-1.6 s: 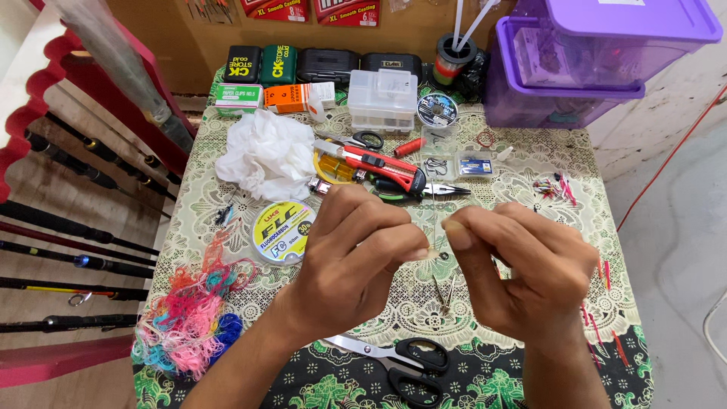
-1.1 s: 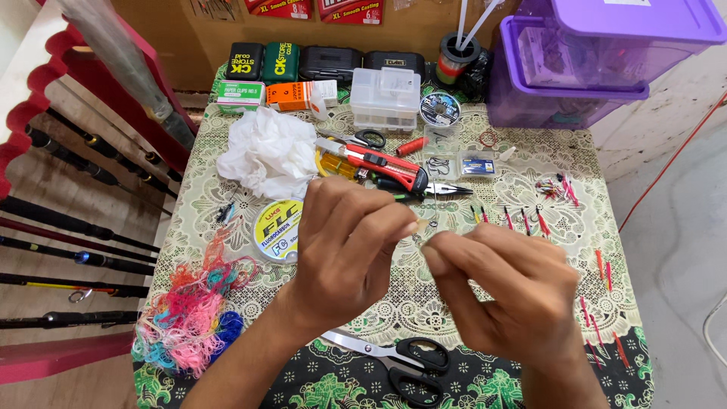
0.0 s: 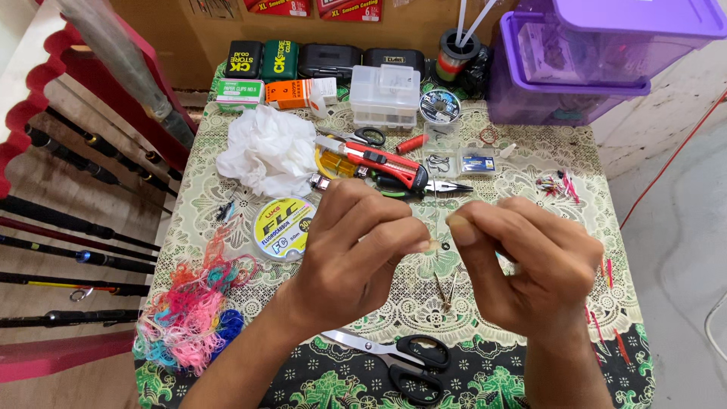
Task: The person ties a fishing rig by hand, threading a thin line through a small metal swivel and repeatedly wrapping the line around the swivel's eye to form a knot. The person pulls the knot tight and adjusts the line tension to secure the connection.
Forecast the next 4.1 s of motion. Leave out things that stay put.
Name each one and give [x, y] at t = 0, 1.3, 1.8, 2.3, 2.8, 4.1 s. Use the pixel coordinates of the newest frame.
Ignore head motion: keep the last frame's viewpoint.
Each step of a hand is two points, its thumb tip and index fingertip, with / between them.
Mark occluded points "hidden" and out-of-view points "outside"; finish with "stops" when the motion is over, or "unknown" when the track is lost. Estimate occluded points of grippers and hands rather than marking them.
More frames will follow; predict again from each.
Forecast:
fishing hook with yellow-pink fibers and thin line: [438, 243] [416, 222] [431, 240] [410, 215] [437, 246] [429, 241]
left hand: [417, 239]/[423, 233] [397, 216]/[403, 209] [408, 232]/[415, 234] [392, 209]/[396, 205] [415, 238]/[425, 239] [407, 230]/[415, 235]
right hand: [460, 216]/[463, 222] [427, 238]/[426, 238] [439, 227]/[443, 225] [415, 228]/[417, 232] [450, 226]/[445, 228] [444, 229]/[433, 228]

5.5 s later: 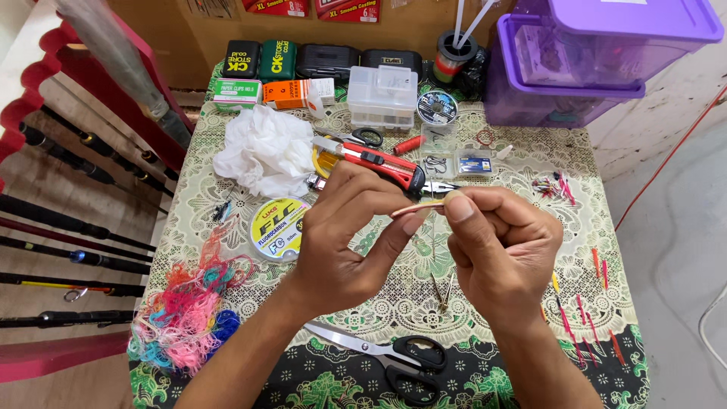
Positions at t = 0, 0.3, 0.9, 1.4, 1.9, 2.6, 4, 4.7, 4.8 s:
fishing hook with yellow-pink fibers and thin line: [429, 207] [425, 200] [435, 197] [427, 212] [421, 231] [417, 232] [427, 289] [421, 343] [423, 342]
left hand: [420, 217]/[414, 213] [417, 217]/[411, 222] [435, 238]/[427, 237] [389, 229]/[371, 210] [411, 229]/[410, 229] [341, 187]/[332, 213] [272, 330]/[254, 282] [414, 355]/[403, 344] [391, 334]/[401, 341]
right hand: [459, 205]/[449, 201] [451, 200]/[446, 200] [464, 195]/[466, 191] [456, 215]/[459, 208] [431, 234]/[433, 231] [443, 236]/[444, 230] [449, 300]/[453, 289] [429, 340]/[433, 329] [427, 342]/[433, 331]

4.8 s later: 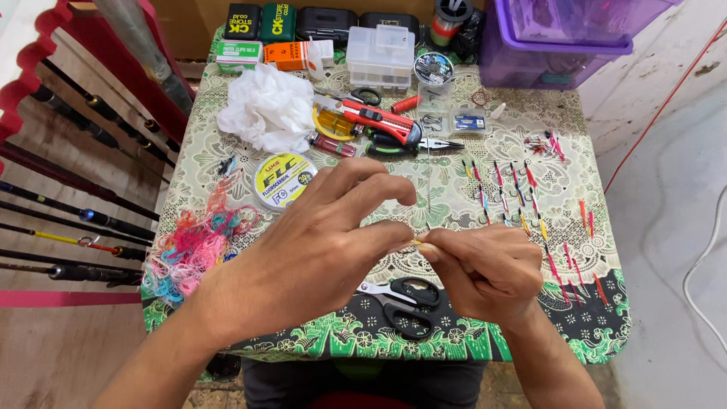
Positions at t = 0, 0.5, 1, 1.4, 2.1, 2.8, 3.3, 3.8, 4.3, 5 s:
fishing hook with yellow-pink fibers and thin line: [416, 243] [407, 245] [402, 245] [406, 253] [400, 247] [397, 248] [397, 248] [409, 246] [410, 247] [410, 253]
left hand: [387, 232]/[396, 237] [376, 242]/[370, 249] [381, 249]/[385, 225] [380, 243]/[388, 246] [351, 236]/[350, 221] [375, 253]/[383, 248] [391, 271]/[391, 236] [401, 249]/[404, 242] [343, 226]/[353, 219] [404, 263]/[405, 256]
right hand: [420, 247]/[425, 240] [416, 248]/[417, 241] [415, 251]/[419, 243] [412, 252]/[414, 246] [416, 254]/[420, 245] [411, 252]/[415, 242] [414, 254]/[419, 246] [417, 251]/[421, 244] [428, 242]/[422, 244] [422, 261]/[428, 245]

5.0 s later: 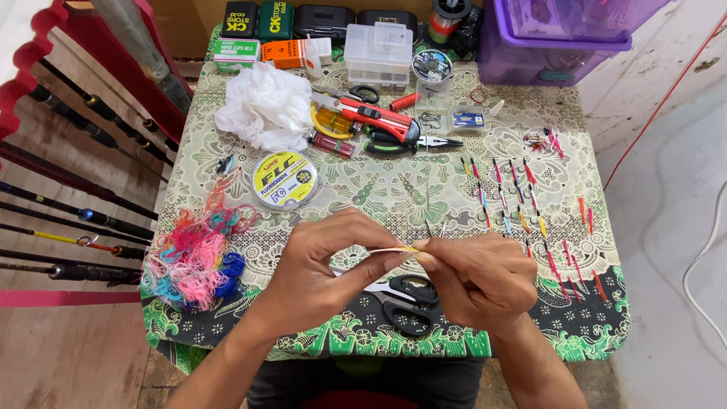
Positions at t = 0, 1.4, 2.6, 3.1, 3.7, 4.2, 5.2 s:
fishing hook with yellow-pink fibers and thin line: [407, 250] [391, 260] [386, 283] [385, 261] [396, 255] [403, 255] [406, 245]
left hand: [401, 260]/[402, 253] [378, 265]/[374, 254] [368, 276]/[372, 271] [366, 255]/[367, 250] [363, 261]/[363, 239] [383, 279]/[372, 253] [391, 249]/[379, 220]
right hand: [420, 259]/[425, 243] [406, 267]/[409, 260] [406, 269]/[406, 268] [421, 270]/[399, 254] [420, 256]/[420, 246] [425, 263]/[430, 248] [426, 252]/[431, 241]

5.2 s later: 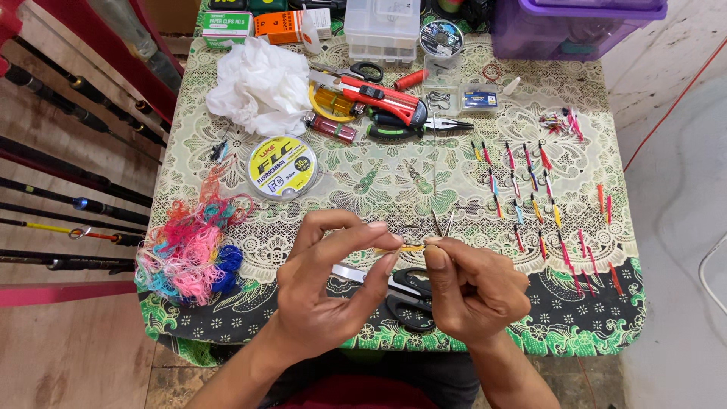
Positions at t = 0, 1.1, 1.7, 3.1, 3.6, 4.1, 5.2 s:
fishing hook with yellow-pink fibers and thin line: [410, 247] [412, 241] [417, 252] [404, 255] [407, 231] [392, 198] [388, 194]
left hand: [393, 254]/[380, 224] [215, 237]/[211, 219] [411, 285]/[412, 259] [366, 263]/[358, 225] [204, 268]/[199, 230] [333, 249]/[322, 220] [371, 193]/[376, 192]
right hand: [433, 252]/[438, 239] [441, 244]/[444, 234] [435, 264]/[442, 253] [433, 265]/[438, 253] [431, 232]/[428, 227] [417, 191]/[413, 190] [401, 193]/[401, 186]

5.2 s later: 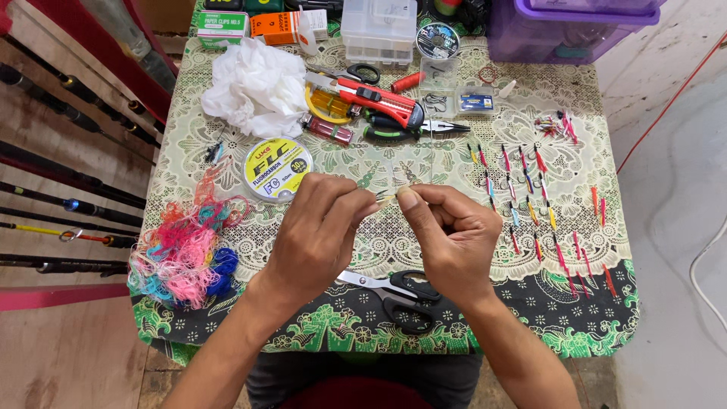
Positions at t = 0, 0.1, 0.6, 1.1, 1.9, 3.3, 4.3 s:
fishing hook with yellow-pink fibers and thin line: [387, 198] [386, 198] [395, 200] [394, 198] [389, 197] [404, 181] [401, 179]
left hand: [370, 197]/[376, 195] [366, 201]/[372, 198] [383, 203]/[394, 196] [374, 199]/[391, 197] [306, 193]/[304, 178] [402, 194]/[400, 174] [404, 188]/[402, 169]
right hand: [400, 196]/[400, 190] [403, 194]/[403, 190] [406, 199]/[406, 194] [403, 201]/[404, 195] [410, 200]/[409, 196] [419, 182]/[416, 184] [418, 178]/[413, 178]

